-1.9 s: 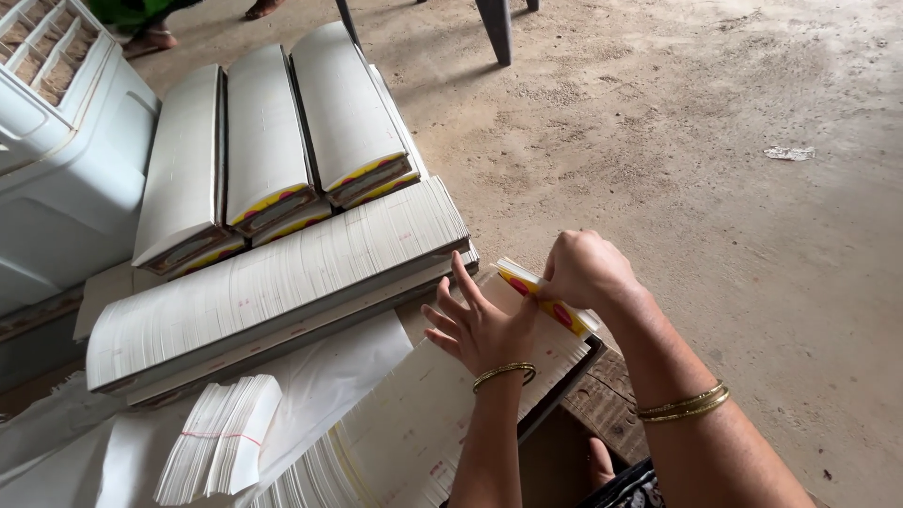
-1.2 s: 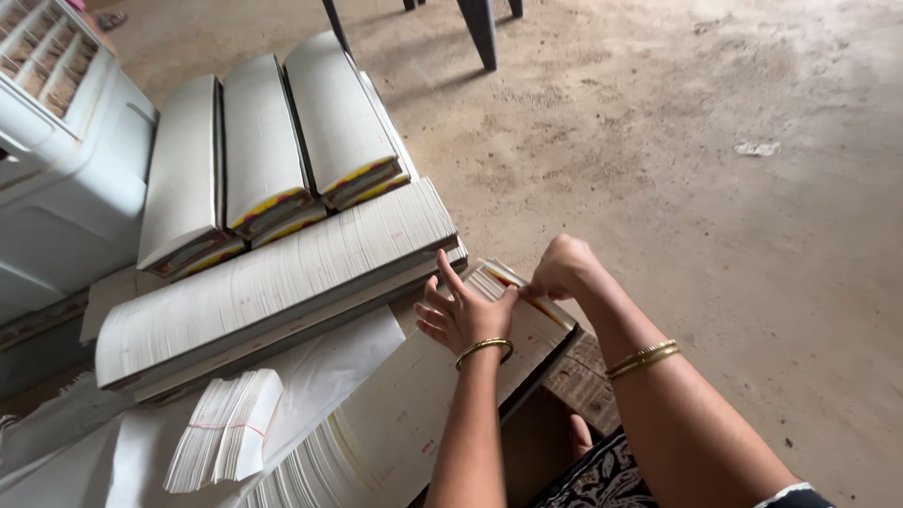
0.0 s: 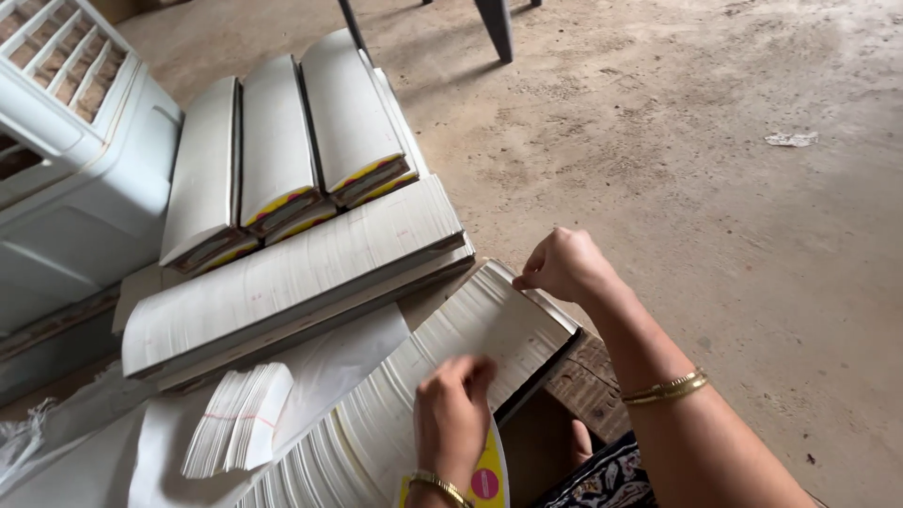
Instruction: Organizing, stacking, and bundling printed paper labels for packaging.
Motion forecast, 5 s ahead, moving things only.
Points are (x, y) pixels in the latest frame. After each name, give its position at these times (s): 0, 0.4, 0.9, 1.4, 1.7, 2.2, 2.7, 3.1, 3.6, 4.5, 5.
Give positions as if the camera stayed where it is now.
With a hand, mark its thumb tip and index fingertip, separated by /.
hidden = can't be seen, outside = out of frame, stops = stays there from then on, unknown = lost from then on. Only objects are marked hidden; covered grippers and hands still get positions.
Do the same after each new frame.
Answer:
small stack of yellow and pink labels: (533, 294) (531, 294) (517, 312) (567, 292) outside outside outside outside (561, 269) (535, 287) (530, 297)
left hand: (487, 365)/(491, 359) (503, 362)/(499, 343) (462, 380)/(460, 359) (441, 437)/(432, 415) outside/(587, 448) outside/(580, 430) (599, 493)/(614, 435) outside (499, 284)/(459, 253) (533, 282)/(450, 244) (527, 289)/(439, 247)
right hand: (521, 280)/(529, 273) (517, 292)/(535, 284) (502, 304)/(512, 295) (571, 286)/(574, 275) outside/(675, 491) outside/(713, 492) outside/(706, 494) outside (564, 260)/(562, 256) (530, 279)/(534, 269) (524, 286)/(535, 280)

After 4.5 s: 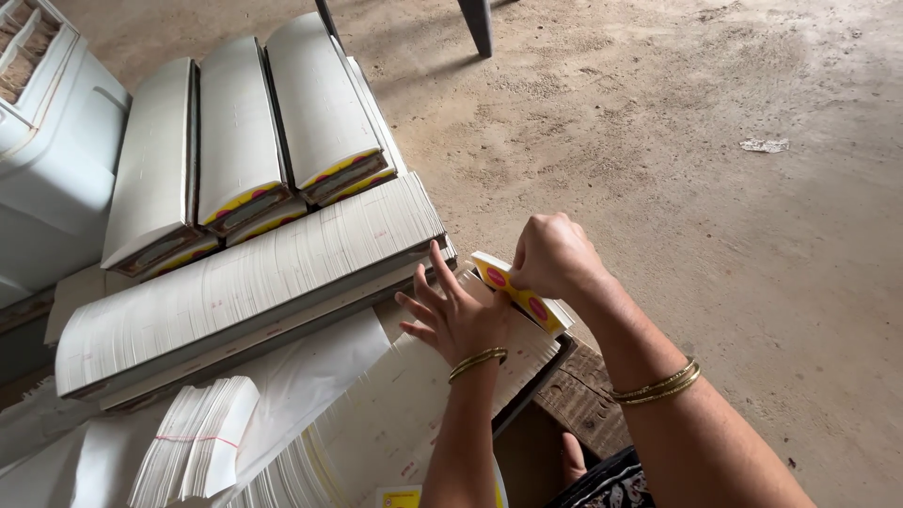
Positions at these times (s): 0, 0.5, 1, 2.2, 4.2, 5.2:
single yellow label with pink circles: (401, 498) (401, 498) (401, 498) (401, 498) hidden outside
single yellow label with pink circles: (498, 487) (498, 487) (498, 487) (498, 487) hidden outside
left hand: (518, 287)/(430, 244) (512, 294)/(417, 248) (499, 293)/(413, 257) (582, 347)/(513, 305) unknown
right hand: (516, 284)/(520, 273) (508, 290)/(520, 284) (511, 300)/(524, 286) (544, 243)/(557, 242) unknown

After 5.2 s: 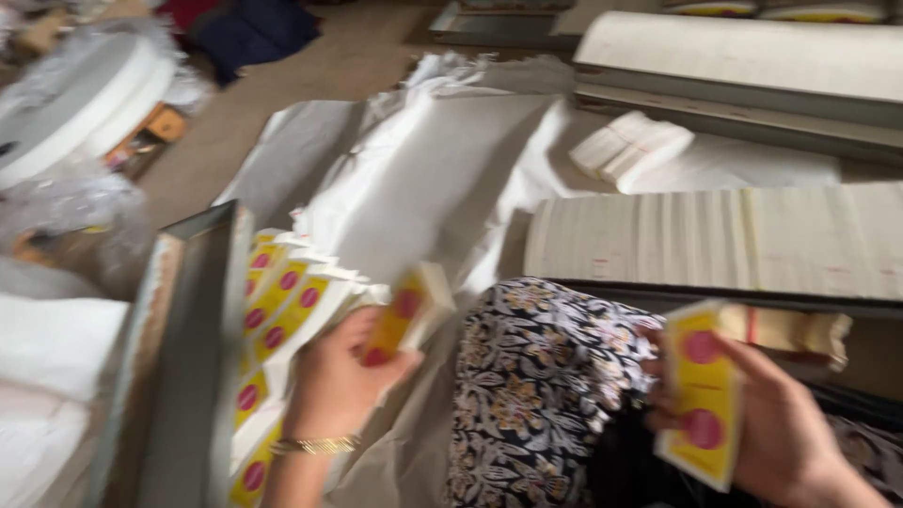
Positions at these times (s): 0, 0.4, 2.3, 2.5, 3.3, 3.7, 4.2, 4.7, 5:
beige paper pad with red and yellow bands: (783, 334) (783, 334) (783, 334) (783, 334) (783, 334) outside outside outside outside
small stack of yellow and pink labels: (402, 313) (641, 454) hidden (778, 380) outside outside outside outside outside
left hand: (416, 355)/(398, 326) (628, 425)/(665, 416) (607, 368)/(608, 348) (725, 356)/(743, 348) (828, 385)/(828, 320) (831, 375)/(867, 345) outside outside outside
right hand: (716, 339)/(662, 344) (678, 365)/(591, 409) (655, 403)/(644, 371) (846, 463)/(841, 406) outside outside outside outside outside

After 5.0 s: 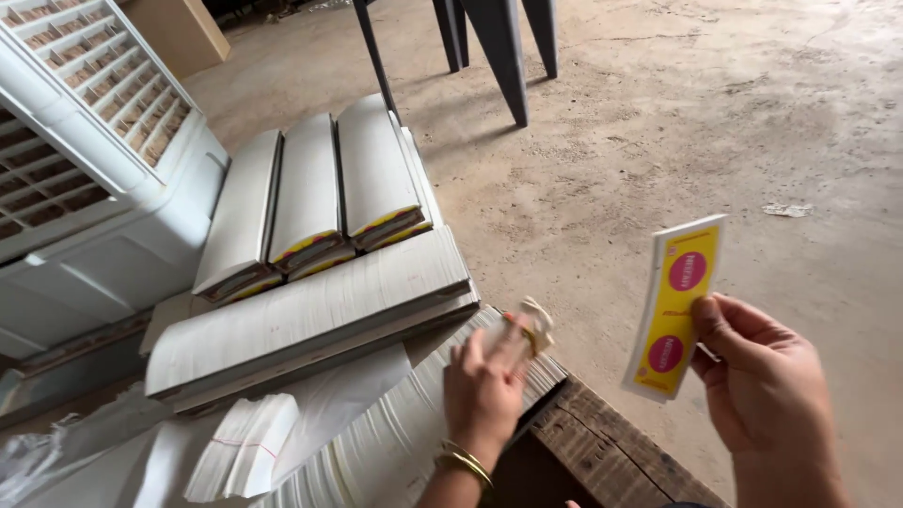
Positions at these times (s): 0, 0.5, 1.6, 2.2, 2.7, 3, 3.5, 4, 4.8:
long metal tray packed with labels: (384, 444) (384, 444) (357, 448) (348, 500) (374, 495) (361, 501) (388, 468) stops
cracked wooden block: (614, 452) (614, 452) (566, 362) (713, 357) stops
beige paper pad with red and yellow bands: (522, 333) hidden outside stops
small stack of yellow and pink labels: (676, 308) (674, 345) (605, 471) (659, 269) (567, 349) (592, 363) (575, 347) (535, 369) (538, 376)
left hand: (520, 363)/(513, 318) (529, 422)/(510, 393) (550, 367)/(543, 346) (543, 429)/(535, 396) outside (569, 460)/(573, 431) (555, 375)/(522, 345) (548, 382)/(480, 336) (545, 381)/(475, 333)
right hand: (718, 302)/(698, 298) (703, 317)/(692, 309) (599, 453)/(570, 424) (668, 280)/(653, 275) (573, 335)/(582, 341) (601, 352)/(615, 359) (573, 333)/(588, 329) (540, 349)/(540, 349) (535, 363)/(534, 361)

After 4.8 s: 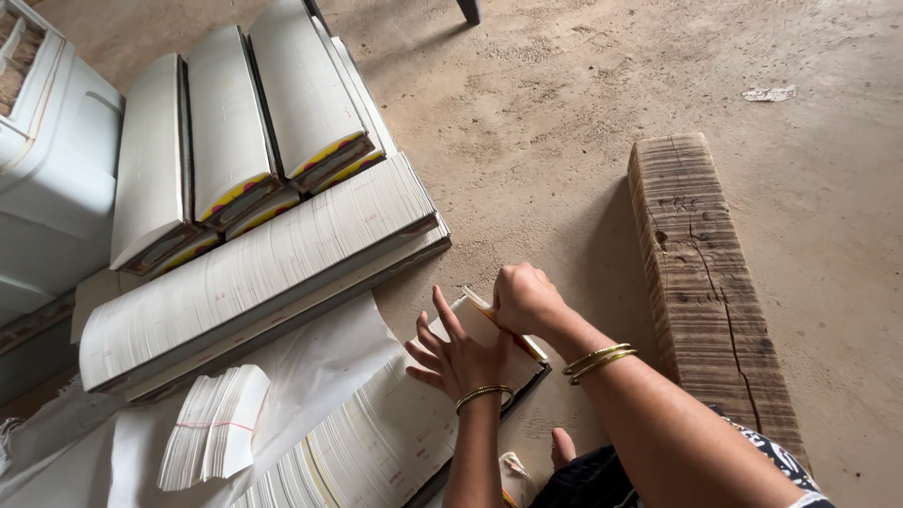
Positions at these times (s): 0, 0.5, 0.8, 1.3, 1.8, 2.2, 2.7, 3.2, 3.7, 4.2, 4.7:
long metal tray packed with labels: (360, 444) (360, 444) (360, 444) (360, 444) (360, 444) (360, 444) (360, 444) (341, 462) (279, 470) (298, 458) (329, 472)
left hand: (513, 329)/(432, 289) (514, 330)/(425, 295) (516, 328)/(424, 298) (509, 321)/(424, 295) (506, 319)/(422, 295) (510, 315)/(419, 296) (449, 435)/(420, 376) outside outside outside outside
right hand: (501, 312)/(500, 309) (494, 321)/(503, 314) (477, 314)/(493, 308) (485, 301)/(495, 290) (491, 294)/(494, 291) (508, 315)/(524, 308) (514, 320)/(520, 313) (485, 308)/(491, 309) (477, 300)/(487, 279) (480, 339)/(493, 297) (519, 312)/(522, 314)

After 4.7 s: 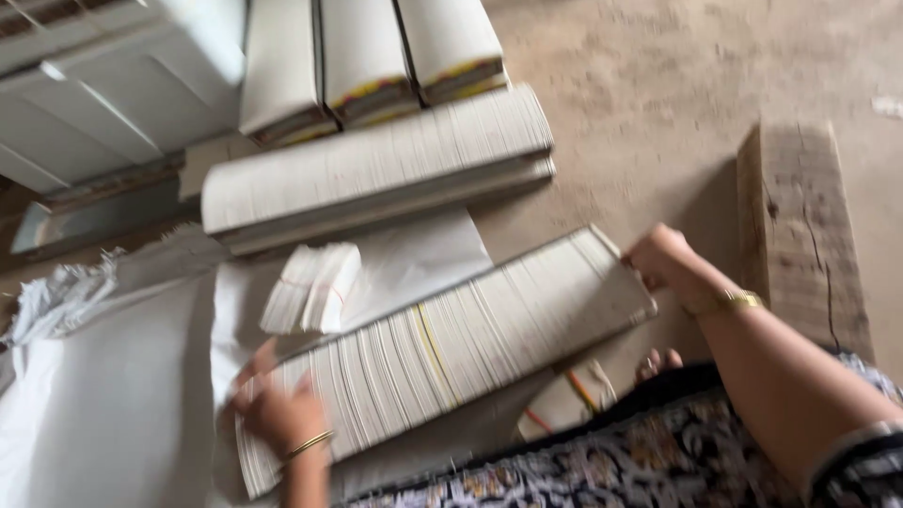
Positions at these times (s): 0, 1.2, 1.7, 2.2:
long metal tray packed with labels: (444, 353) (459, 326) stops
beige paper pad with red and yellow bands: (564, 401) (559, 226) (610, 264) (581, 213)
left hand: (319, 378)/(281, 356) (583, 225)/(585, 200) (639, 283)/(649, 252) (608, 217)/(603, 184)
right hand: (627, 264)/(627, 268) (819, 130)/(802, 121) (821, 141)/(803, 135) (836, 141)/(810, 136)

